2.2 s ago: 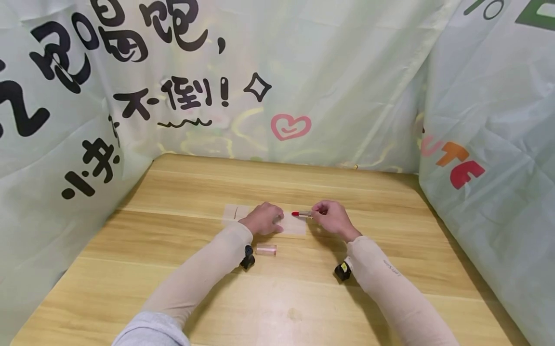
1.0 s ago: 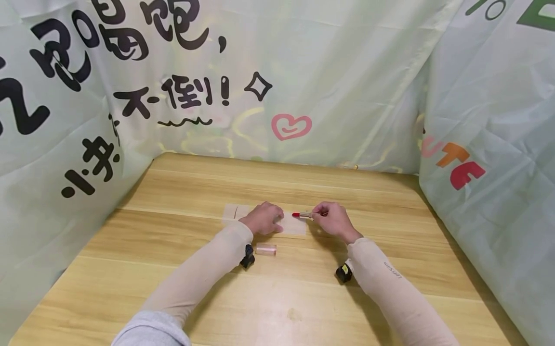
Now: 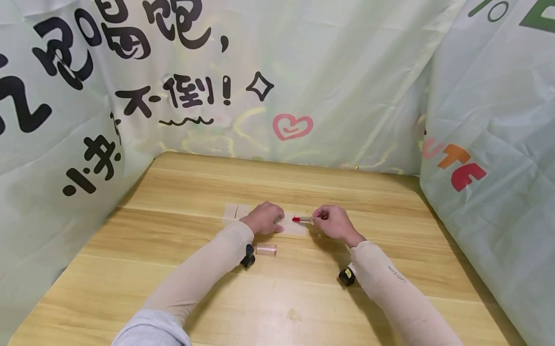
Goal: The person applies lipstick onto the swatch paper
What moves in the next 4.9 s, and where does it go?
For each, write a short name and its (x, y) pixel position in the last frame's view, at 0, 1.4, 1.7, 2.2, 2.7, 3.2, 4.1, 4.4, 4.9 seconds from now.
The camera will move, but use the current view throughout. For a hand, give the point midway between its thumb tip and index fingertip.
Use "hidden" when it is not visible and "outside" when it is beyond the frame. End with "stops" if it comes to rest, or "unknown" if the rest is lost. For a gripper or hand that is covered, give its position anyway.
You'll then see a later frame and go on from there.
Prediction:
red lipstick tube: (306, 219) (306, 227) (307, 228) (307, 228) (308, 224) (309, 217) (302, 203) (302, 202) (297, 201)
left hand: (289, 225) (289, 225) (288, 225) (289, 225) (289, 225) (290, 221) (298, 212) (301, 207) (301, 198)
right hand: (318, 220) (319, 227) (320, 227) (319, 227) (322, 223) (322, 218) (317, 205) (316, 204) (312, 205)

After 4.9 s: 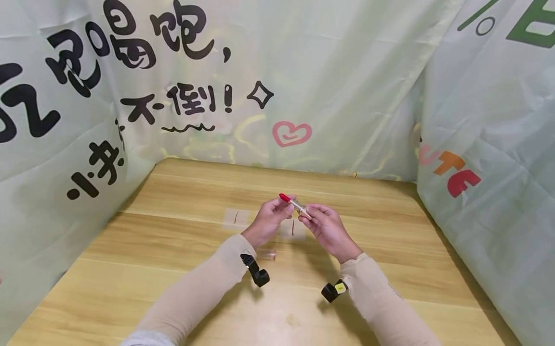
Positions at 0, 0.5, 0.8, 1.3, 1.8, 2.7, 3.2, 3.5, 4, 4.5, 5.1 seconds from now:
red lipstick tube: (296, 205) (291, 204) (290, 203) (292, 206) (293, 205) (295, 203) (296, 203) (295, 204) (295, 206) (299, 204) (307, 200)

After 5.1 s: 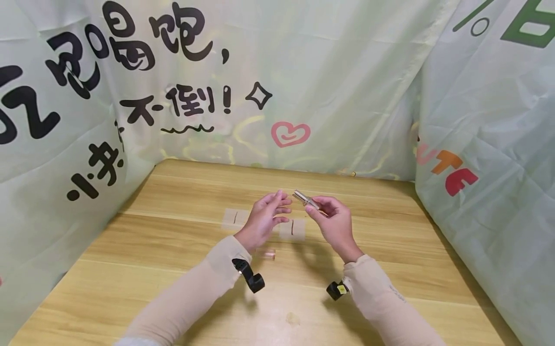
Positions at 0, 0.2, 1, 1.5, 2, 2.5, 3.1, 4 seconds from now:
red lipstick tube: (306, 200) (311, 202) (314, 214) (312, 224) (309, 227) (311, 226) (312, 220) (307, 216)
clear pink lipstick cap: (266, 255) (266, 255) (266, 255) (266, 255) (267, 254) (267, 255) (270, 237) (274, 221)
left hand: (290, 195) (289, 203) (281, 236) (279, 250) (277, 258) (275, 257) (279, 240) (284, 223)
right hand: (314, 205) (318, 205) (322, 216) (319, 225) (316, 230) (319, 228) (320, 222) (316, 217)

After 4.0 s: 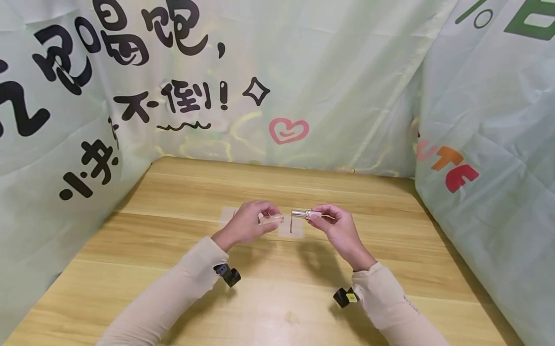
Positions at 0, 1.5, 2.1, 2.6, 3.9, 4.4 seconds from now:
red lipstick tube: (306, 214) (297, 214) (294, 217) (293, 219) (322, 217) (334, 219)
clear pink lipstick cap: (272, 220) (280, 217) (278, 219) (277, 219) (310, 213) (323, 216)
left hand: (283, 222) (292, 219) (292, 223) (290, 224) (248, 217) (224, 228)
right hand: (316, 215) (302, 214) (298, 217) (296, 220) (327, 218) (337, 220)

